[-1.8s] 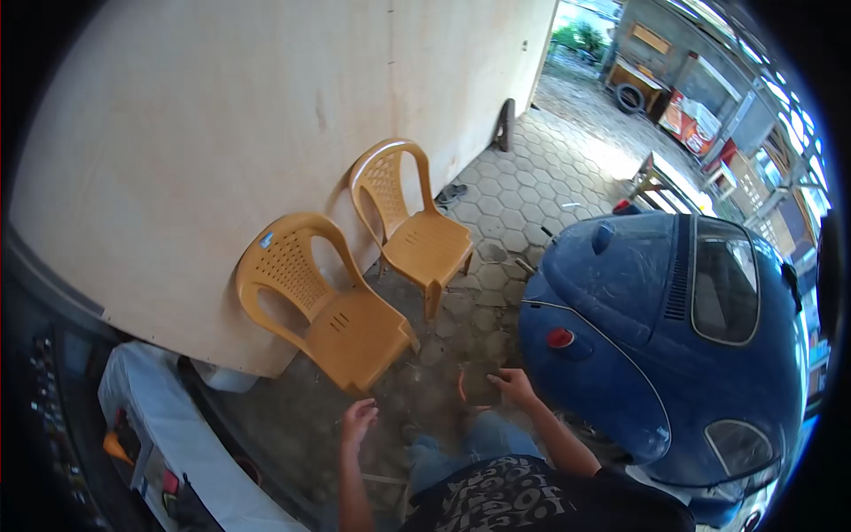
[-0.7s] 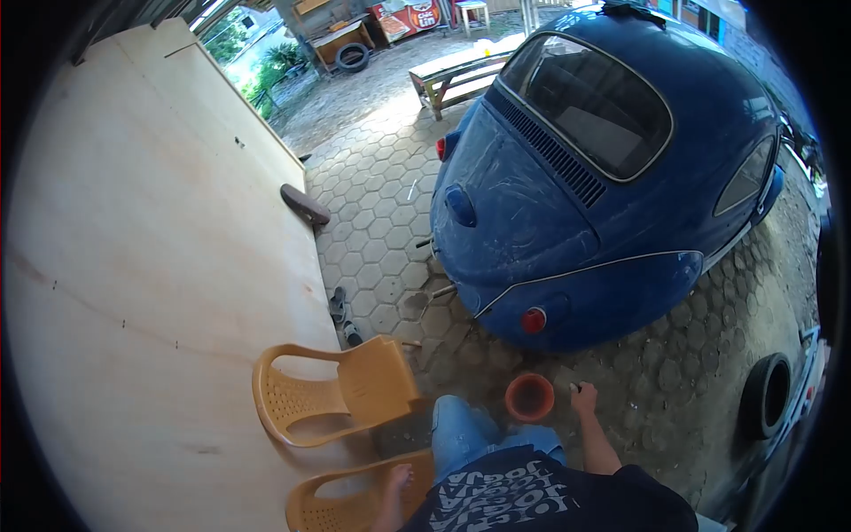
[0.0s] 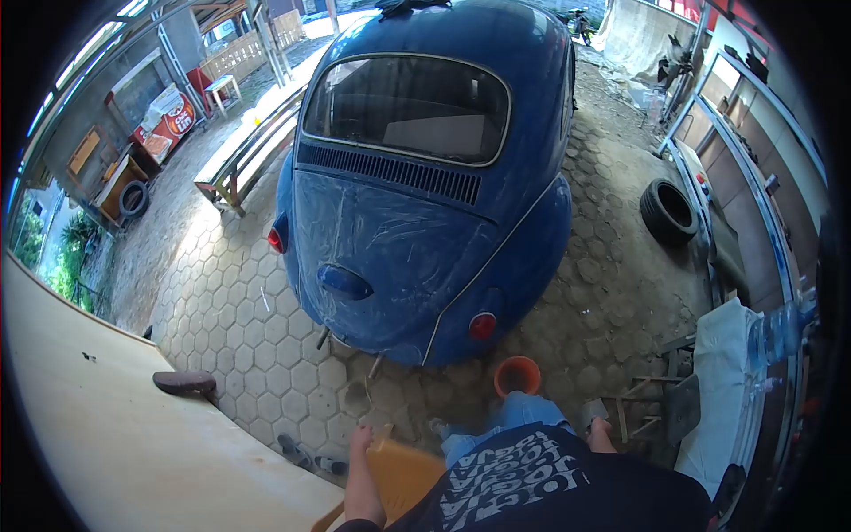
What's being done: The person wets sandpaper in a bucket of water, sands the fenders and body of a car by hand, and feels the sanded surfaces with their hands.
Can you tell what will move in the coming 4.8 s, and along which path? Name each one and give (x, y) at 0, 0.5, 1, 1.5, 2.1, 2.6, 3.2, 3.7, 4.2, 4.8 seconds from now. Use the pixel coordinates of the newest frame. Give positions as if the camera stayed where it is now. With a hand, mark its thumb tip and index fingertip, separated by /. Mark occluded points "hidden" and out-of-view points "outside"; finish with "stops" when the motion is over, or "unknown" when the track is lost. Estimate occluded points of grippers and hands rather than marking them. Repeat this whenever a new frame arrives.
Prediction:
olive-brown sandpaper sheet: (593, 411) (587, 432) (553, 403) (514, 382) (549, 326) (536, 241) (536, 221) (542, 212) (544, 226) (560, 240)
left hand: (371, 425)/(371, 427) (409, 421)/(407, 423) (493, 324)/(491, 313) (504, 309)/(502, 301) (503, 308)/(505, 301) (501, 310)/(505, 303) (501, 310)/(505, 304) (501, 312)/(503, 305) (519, 261)/(524, 253) (545, 220)/(551, 210)
right hand: (593, 414)/(592, 418) (587, 435)/(587, 436) (550, 402)/(554, 403) (513, 383)/(515, 382) (547, 327)/(551, 324) (524, 249)/(531, 235) (530, 226)/(532, 215) (536, 215)/(541, 204) (546, 223)/(555, 215) (562, 236)/(569, 231)

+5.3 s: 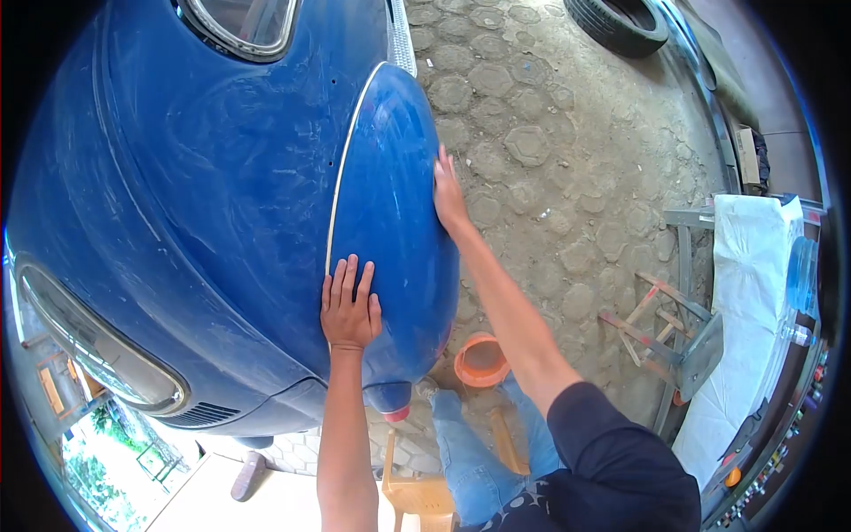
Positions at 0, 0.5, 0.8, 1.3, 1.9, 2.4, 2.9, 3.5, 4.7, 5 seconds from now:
right hand: (434, 174)/(442, 148) (400, 157)/(411, 127) (396, 132)/(408, 108) (361, 133)/(376, 102) (363, 197)/(358, 161) (362, 137)/(373, 101) (351, 183)/(354, 145) (379, 135)/(386, 107) (375, 144)/(378, 114) (360, 220)/(360, 183)

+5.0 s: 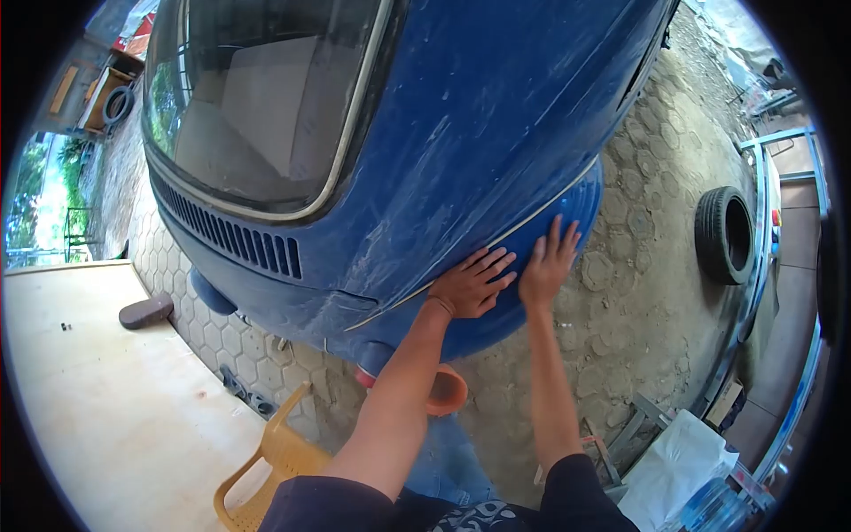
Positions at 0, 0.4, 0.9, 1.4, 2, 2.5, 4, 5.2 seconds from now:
olive-brown sandpaper sheet: hidden hidden hidden hidden hidden hidden (447, 355) (428, 363)
right hand: (541, 238)/(562, 218) (555, 254)/(570, 233) (587, 232)/(600, 224) (565, 259)/(582, 245) (565, 282)/(573, 272) (548, 297)/(565, 288) (447, 359)/(453, 356) (434, 367)/(431, 368)

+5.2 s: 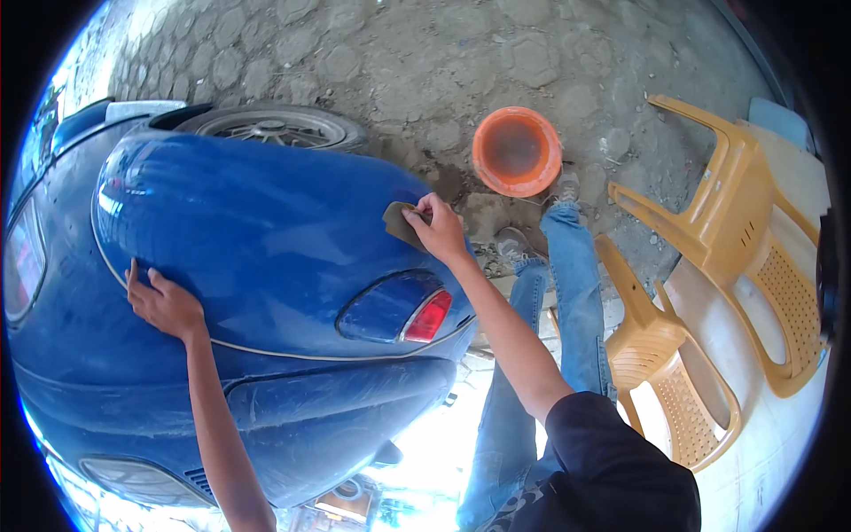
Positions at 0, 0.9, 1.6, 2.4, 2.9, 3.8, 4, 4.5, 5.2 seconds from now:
olive-brown sandpaper sheet: (403, 222) (426, 188) (434, 214) (304, 306) (122, 235) (88, 223) (109, 249) (108, 253) (127, 271)
left hand: (148, 270)/(133, 260) (146, 273)/(133, 263) (148, 270)/(133, 262) (146, 275)/(129, 265) (145, 280)/(128, 267) (158, 275)/(132, 260) (159, 274)/(136, 259) (160, 271)/(140, 258) (147, 284)/(136, 280)
right hand: (406, 212)/(419, 210) (426, 198)/(420, 196) (437, 233)/(433, 220) (310, 318)/(304, 311) (136, 257)/(125, 244) (93, 236)/(92, 225) (121, 269)/(117, 260) (119, 269)/(119, 265) (138, 290)/(139, 273)

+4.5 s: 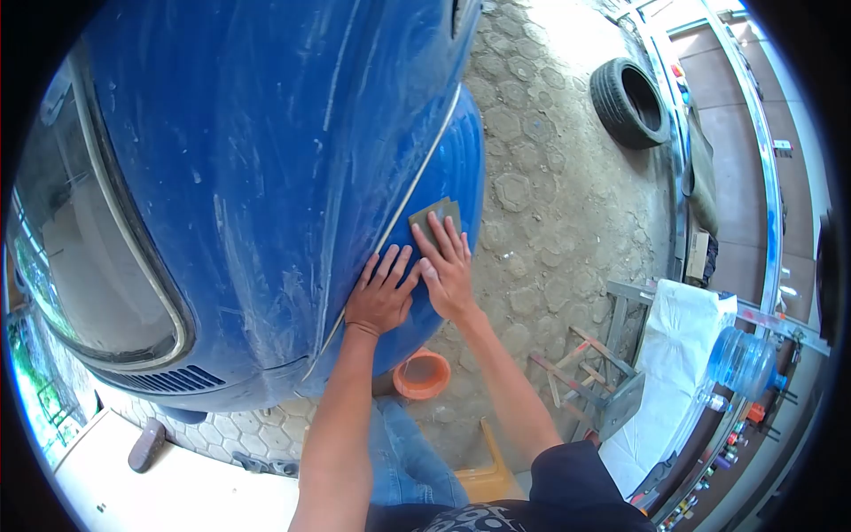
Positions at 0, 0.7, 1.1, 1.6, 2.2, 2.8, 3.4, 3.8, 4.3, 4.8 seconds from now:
olive-brown sandpaper sheet: (435, 221) (423, 269) (392, 312) (398, 272) (384, 241) (381, 288) (346, 367) (321, 369) (327, 368) (347, 363)
left hand: (407, 288)/(419, 263) (406, 288)/(409, 269) (378, 326)/(378, 304) (407, 296)/(391, 265) (417, 275)/(399, 238) (402, 307)/(382, 273) (367, 369)/(337, 360) (327, 366)/(313, 371) (335, 364)/(317, 372) (334, 379)/(333, 372)
right hand: (427, 259)/(416, 228) (414, 297)/(409, 264) (425, 289)/(424, 266) (423, 213)/(429, 183) (425, 219)/(427, 185) (423, 215)/(427, 184) (387, 247)/(401, 209) (370, 262)/(388, 225) unknown

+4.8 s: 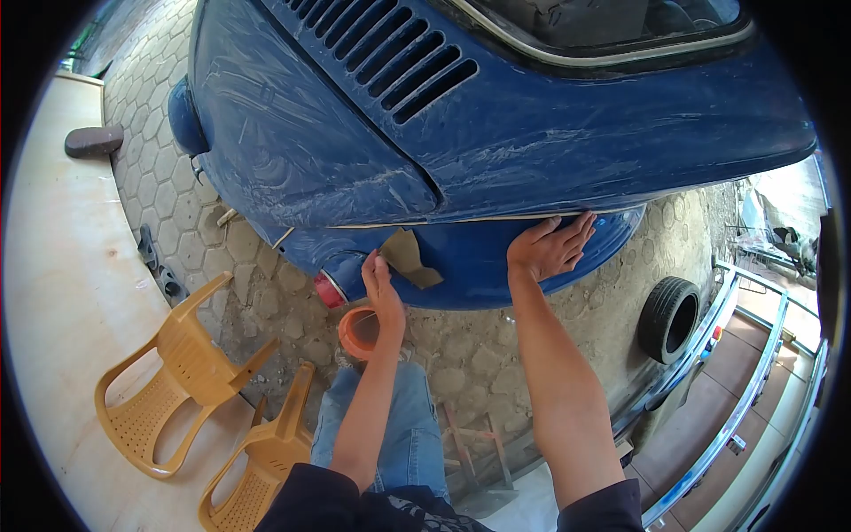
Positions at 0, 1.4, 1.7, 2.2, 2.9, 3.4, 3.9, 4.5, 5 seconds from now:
olive-brown sandpaper sheet: (407, 258) (381, 239) (397, 245) (418, 251) (448, 280) (443, 282) (382, 397) outside outside
left hand: (385, 257)/(379, 251) (399, 259)/(385, 232) (413, 275)/(402, 248) (431, 278)/(427, 249) (443, 306)/(454, 284) (437, 314)/(449, 292) (365, 416)/(365, 384) outside (484, 528)/(474, 515)

